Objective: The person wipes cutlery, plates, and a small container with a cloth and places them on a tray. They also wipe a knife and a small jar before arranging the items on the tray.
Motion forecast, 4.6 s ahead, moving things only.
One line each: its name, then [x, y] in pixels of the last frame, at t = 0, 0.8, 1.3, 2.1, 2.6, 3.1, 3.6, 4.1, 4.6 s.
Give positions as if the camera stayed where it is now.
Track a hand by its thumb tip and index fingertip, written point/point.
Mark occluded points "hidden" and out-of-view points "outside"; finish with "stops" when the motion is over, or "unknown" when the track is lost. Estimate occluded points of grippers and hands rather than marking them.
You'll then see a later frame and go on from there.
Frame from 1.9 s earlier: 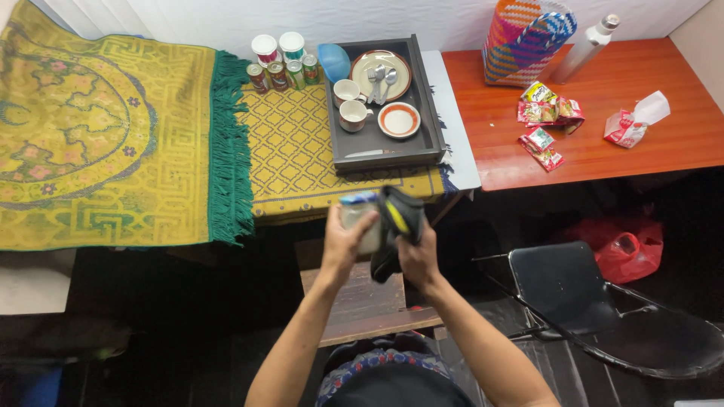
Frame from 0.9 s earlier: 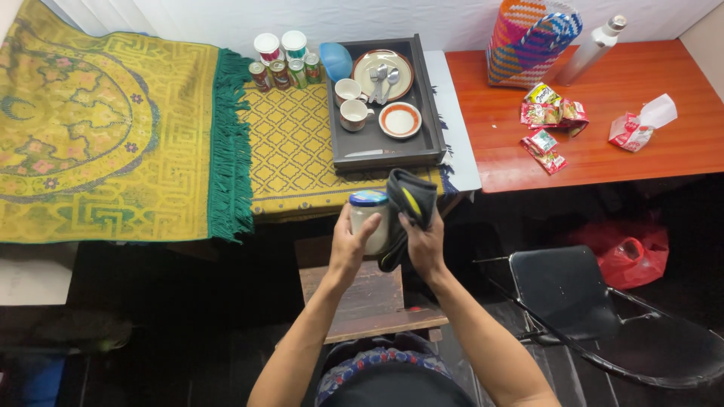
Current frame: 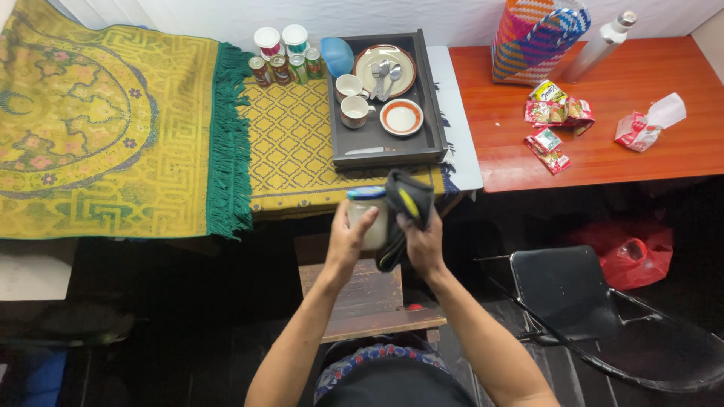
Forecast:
small glass jar with blue lid: [368, 217] [348, 204] [350, 199] [363, 213] [370, 219] [366, 215] [366, 216] [367, 217] [360, 212]
dark grey cloth with yellow trim: [405, 215] [387, 241] [391, 239] [401, 218] [409, 219] [403, 222] [404, 221] [405, 216] [388, 234]
left hand: [374, 209]/[366, 196] [358, 198]/[337, 186] [355, 196]/[342, 179] [373, 208]/[362, 194] [377, 211]/[372, 201] [378, 210]/[367, 197] [376, 211]/[364, 198] [389, 224]/[370, 203] [374, 230]/[360, 190]
right hand: [402, 218]/[400, 197] [394, 244]/[384, 219] [399, 245]/[389, 221] [401, 219]/[398, 202] [403, 223]/[402, 205] [405, 226]/[398, 208] [402, 221]/[398, 206] [403, 220]/[399, 213] [395, 232]/[395, 226]

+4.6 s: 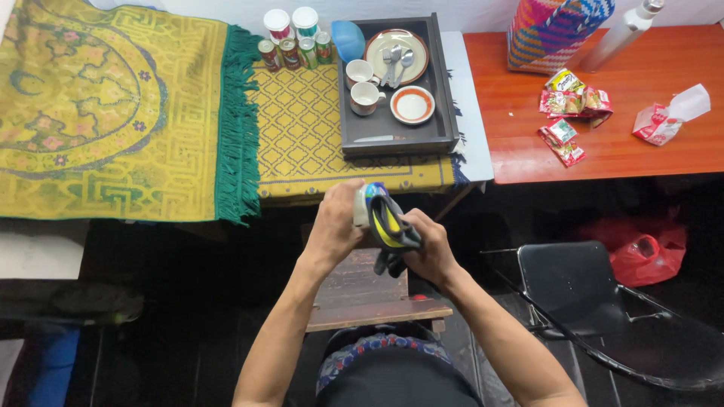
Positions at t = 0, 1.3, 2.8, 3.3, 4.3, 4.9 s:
small glass jar with blue lid: [365, 207] [368, 215] [399, 159] [367, 120] hidden hidden
dark grey cloth with yellow trim: [393, 230] [404, 215] [434, 175] [435, 134] [429, 136] [430, 131]
left hand: [379, 226]/[366, 184] [377, 220]/[369, 192] [413, 167]/[394, 151] [376, 130]/[357, 107] [379, 110]/[350, 93] [381, 110]/[350, 92]
right hand: [400, 228]/[400, 221] [401, 229]/[397, 207] [434, 173]/[430, 165] [434, 132]/[433, 128] [428, 133]/[426, 128] [429, 129]/[427, 131]

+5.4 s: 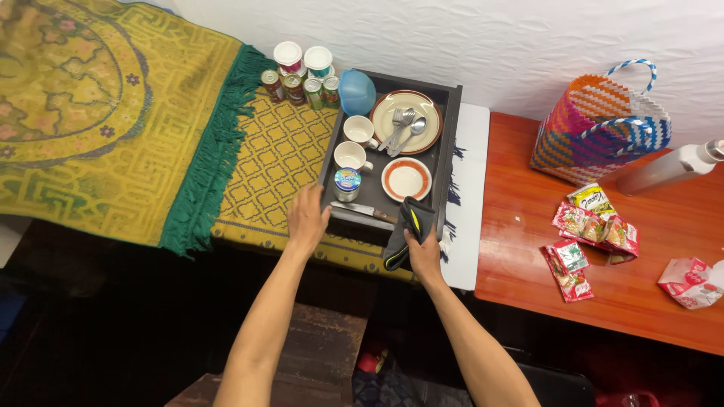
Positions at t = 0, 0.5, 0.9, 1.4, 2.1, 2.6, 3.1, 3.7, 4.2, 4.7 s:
small glass jar with blue lid: [346, 185] [342, 185] [332, 183] [337, 187] stops
dark grey cloth with yellow trim: [409, 230] [407, 253] [420, 256] [392, 274] [260, 367] outside outside outside outside [135, 378]
left hand: [331, 208]/[319, 184] [355, 192]/[328, 171] [343, 190]/[318, 170] [363, 312]/[367, 275] [179, 371]/[189, 332] [272, 385]/[288, 360] outside outside outside outside/[113, 400]
right hand: [406, 229]/[414, 219] [404, 255]/[413, 242] [417, 255]/[427, 241] [398, 274]/[401, 261] [272, 363]/[274, 344] outside outside outside outside/[393, 388] [143, 375]/[163, 354]

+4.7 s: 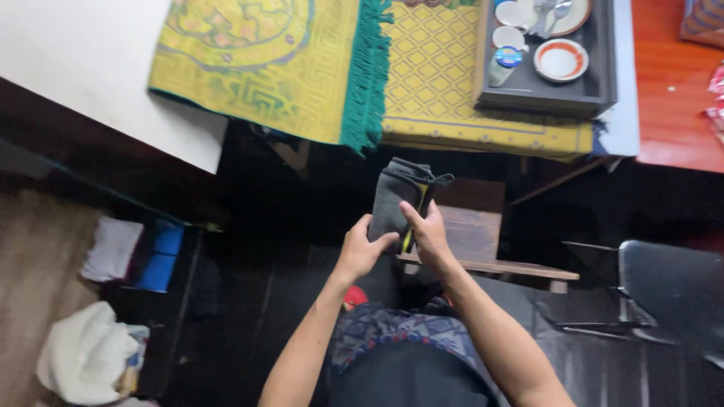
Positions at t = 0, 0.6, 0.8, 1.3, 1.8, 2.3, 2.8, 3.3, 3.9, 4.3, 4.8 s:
dark grey cloth with yellow trim: [402, 206] [423, 179] [445, 166] [439, 93] [438, 42] [431, 84] [448, 65] [455, 105] [446, 110] [420, 121] [434, 115]
small dark red drink can: outside outside outside outside outside outside [422, 24] [444, 21] [429, 37] [407, 46] [407, 39]
left hand: [398, 236]/[387, 223] [387, 220]/[384, 213] [397, 175]/[394, 170] [432, 84]/[433, 81] [415, 28]/[406, 6] [414, 9]/outside [419, 58]/[426, 62] [450, 65]/[452, 64] [442, 79]/[438, 71] [422, 82]/[420, 77] [420, 86]/[415, 70]
right hand: [406, 204]/[409, 194] [427, 181]/[431, 167] [450, 165]/[454, 154] [442, 87]/[453, 85] [443, 37]/[457, 38] [440, 80]/[447, 84] [444, 61]/[460, 55] [450, 104]/[468, 93] [446, 111]/[462, 99] [414, 126]/[426, 115] [426, 115]/[440, 103]

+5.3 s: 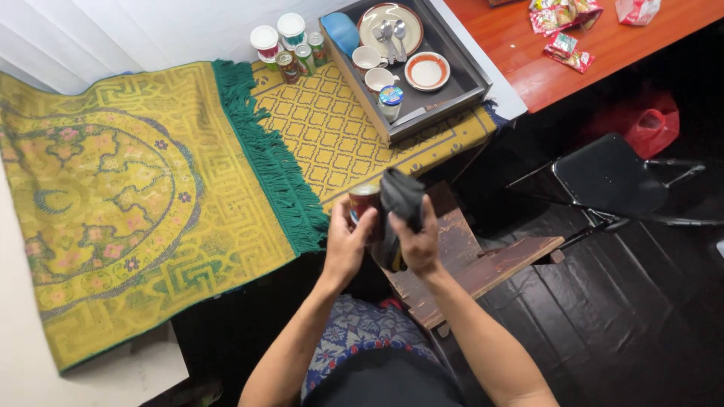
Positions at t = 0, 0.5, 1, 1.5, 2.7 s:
dark grey cloth with yellow trim: [399, 215] [409, 209] [418, 211] [430, 206] [424, 197]
small dark red drink can: [364, 208] [383, 193] [399, 207] [405, 219] [409, 143]
left hand: [372, 211]/[359, 193] [386, 201]/[373, 185] [398, 207]/[385, 190] [407, 211]/[394, 195] [412, 181]/[404, 168]
right hand: [394, 215]/[397, 195] [406, 207]/[410, 181] [417, 210]/[418, 190] [429, 202]/[431, 181] [422, 191]/[428, 178]

